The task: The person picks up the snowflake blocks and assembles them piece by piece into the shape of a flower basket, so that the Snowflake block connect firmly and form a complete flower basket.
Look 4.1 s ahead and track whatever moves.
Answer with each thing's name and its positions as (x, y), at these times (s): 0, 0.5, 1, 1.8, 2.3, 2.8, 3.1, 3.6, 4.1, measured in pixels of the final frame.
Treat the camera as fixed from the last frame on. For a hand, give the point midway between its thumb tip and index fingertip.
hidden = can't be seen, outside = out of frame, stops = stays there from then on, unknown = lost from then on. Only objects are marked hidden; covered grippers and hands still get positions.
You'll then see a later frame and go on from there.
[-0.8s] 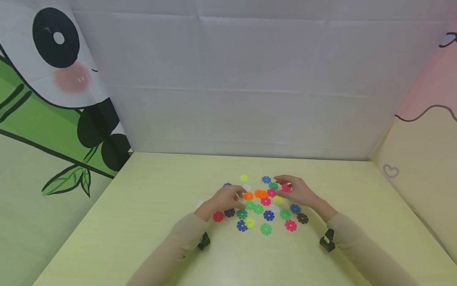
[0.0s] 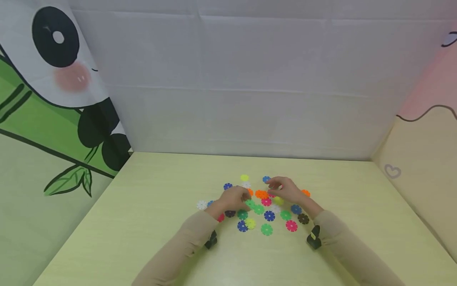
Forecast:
light green snowflake block: (251, 203) (248, 201) (248, 195) (248, 192) (250, 194) (253, 196) (253, 198) (243, 198) (243, 199)
left hand: (244, 205) (241, 198) (241, 193) (242, 190) (243, 191) (244, 192) (245, 196) (235, 197) (235, 197)
right hand: (261, 188) (256, 194) (257, 189) (252, 189) (252, 190) (253, 193) (252, 193) (271, 196) (272, 198)

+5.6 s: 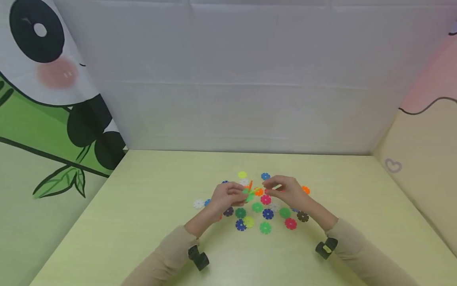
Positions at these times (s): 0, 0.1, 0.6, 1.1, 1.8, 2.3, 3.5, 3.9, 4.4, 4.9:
light green snowflake block: (249, 194) (246, 195) (240, 194) (245, 194) (256, 194) (256, 192) (243, 191) (258, 188) stops
orange snowflake block: (250, 186) (247, 187) (240, 186) (246, 187) (251, 184) (251, 183) (238, 183) (252, 180) stops
green snowflake block: (285, 212) (285, 212) (285, 212) (287, 209) (264, 192) (263, 189) hidden (266, 181) stops
dark brown snowflake block: (303, 216) (303, 216) (303, 216) hidden hidden hidden (304, 208) (280, 190) (267, 183) (265, 184)
left hand: (239, 192) (237, 193) (232, 194) (237, 192) (246, 193) (246, 189) (234, 189) (246, 186) stops
right hand: (258, 190) (265, 196) (277, 211) (279, 207) (259, 192) (259, 190) (297, 208) (276, 191) (264, 186) (262, 185)

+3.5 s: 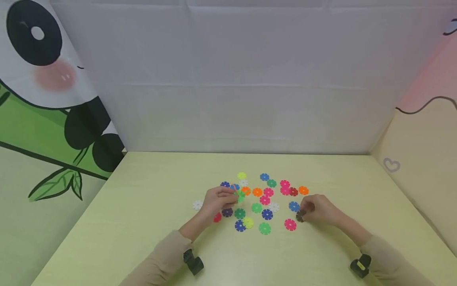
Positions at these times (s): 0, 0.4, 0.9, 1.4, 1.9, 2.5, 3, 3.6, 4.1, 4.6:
light green snowflake block: (240, 196) (255, 193) (256, 190) (254, 191) (255, 190) (245, 190) (244, 189) (258, 182) stops
orange snowflake block: (235, 188) (249, 185) (248, 182) (247, 184) (247, 181) (238, 182) (237, 182) (248, 176) (245, 176) (243, 177)
green snowflake block: hidden (262, 188) (263, 184) (261, 185) (261, 183) (253, 184) (251, 183) (255, 177) (259, 172) (256, 172)
dark brown snowflake block: (301, 215) (276, 197) (263, 190) (261, 190) (260, 190) (254, 192) (252, 190) (266, 182) (263, 179) (260, 178)
pink snowflake block: (290, 225) (290, 225) (290, 225) (290, 225) (290, 225) (290, 225) (292, 221) (268, 188) (264, 184) (262, 184)
left hand: (230, 194) (243, 192) (245, 189) (245, 190) (244, 188) (236, 189) (235, 188) (247, 181) (244, 180) (243, 181)
right hand: (294, 215) (273, 197) (260, 193) (258, 192) (259, 194) (280, 222) (282, 221) (260, 189) (256, 186) (254, 186)

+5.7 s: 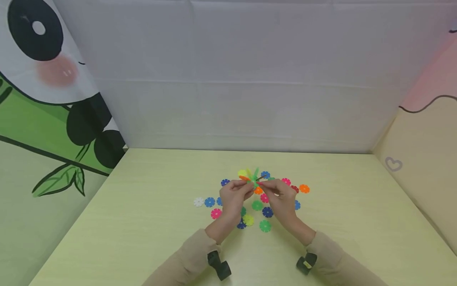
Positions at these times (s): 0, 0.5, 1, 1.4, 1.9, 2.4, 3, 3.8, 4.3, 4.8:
light green snowflake block: (255, 183) (259, 181) (256, 194) (248, 194) (244, 197) (249, 193) (254, 191) (256, 191) (246, 195) (242, 196)
orange snowflake block: (244, 178) (250, 179) (246, 194) (240, 195) (235, 197) (240, 194) (245, 193) (248, 194) (240, 199) (237, 201)
yellow snowflake block: (249, 173) (253, 173) (246, 189) (239, 189) (235, 193) (240, 189) (244, 188) (246, 191) (238, 196) (234, 199)
green snowflake block: (256, 172) (260, 171) (251, 185) (243, 185) (239, 188) (243, 184) (247, 183) (247, 185) (238, 190) (235, 192)
dark brown snowflake block: (261, 178) (266, 176) (258, 184) (250, 185) (245, 187) (250, 183) (253, 181) (253, 182) (243, 187) hidden
pink snowflake block: (261, 184) (267, 183) (263, 189) (255, 189) (251, 192) (257, 187) (260, 184) (260, 182) (248, 185) (246, 187)
blue snowflake block: (296, 205) (296, 205) (296, 205) (296, 205) (296, 204) (278, 192) (262, 190) (264, 187) (254, 191) (251, 193)
left hand: (246, 182) (240, 182) (248, 188) (240, 189) (236, 192) (241, 188) (245, 186) (246, 182) (239, 191) (236, 193)
right hand: (254, 186) (260, 183) (256, 190) (273, 187) (287, 204) (271, 193) (257, 191) (258, 189) (284, 181) (298, 189)

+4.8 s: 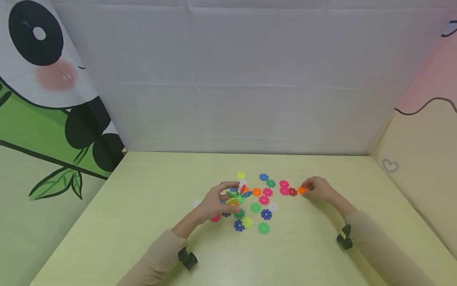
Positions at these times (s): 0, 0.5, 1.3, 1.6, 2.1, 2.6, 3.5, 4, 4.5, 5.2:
light green snowflake block: (240, 199) (243, 197) (248, 195) (248, 198) (247, 196) (243, 199) (240, 202) (242, 200) (246, 196) (248, 192)
orange snowflake block: (234, 203) (237, 203) (244, 201) (245, 203) (244, 201) (244, 208) (240, 211) (242, 210) (248, 205) (254, 200)
blue snowflake block: (247, 194) (249, 192) (254, 188) (255, 191) (254, 188) (249, 191) (245, 195) (247, 192) (250, 187) (250, 181)
orange snowflake block: (303, 190) (298, 188) (258, 193) (255, 197) (254, 194) (252, 197) (248, 201) (250, 199) (254, 194) (256, 186)
dark red snowflake block: (292, 191) (292, 191) (292, 191) (292, 191) (292, 191) (292, 192) (292, 194) (283, 190) (257, 199) (256, 193)
left hand: (234, 195) (236, 194) (240, 192) (241, 193) (241, 191) (235, 193) (231, 197) (234, 195) (237, 191) (238, 186)
right hand: (296, 192) (291, 187) (254, 197) (251, 200) (248, 197) (258, 194) (285, 195) (277, 189) (253, 200) (251, 194)

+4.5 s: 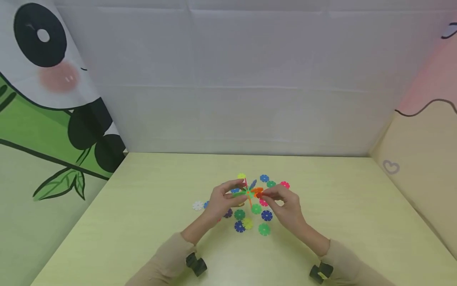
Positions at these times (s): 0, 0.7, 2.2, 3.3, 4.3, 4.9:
blue snowflake block: (253, 184) (252, 179) (244, 187) hidden (251, 189) hidden
orange snowflake block: (257, 190) (258, 182) (248, 191) (251, 197) hidden hidden
dark red snowflake block: (260, 195) (258, 189) (250, 199) (250, 205) (255, 201) (254, 201)
pink snowflake block: (284, 191) (284, 191) (284, 191) (285, 192) (260, 182) (256, 182)
right hand: (256, 197) (253, 191) (279, 180) (278, 191) (254, 182) (251, 182)

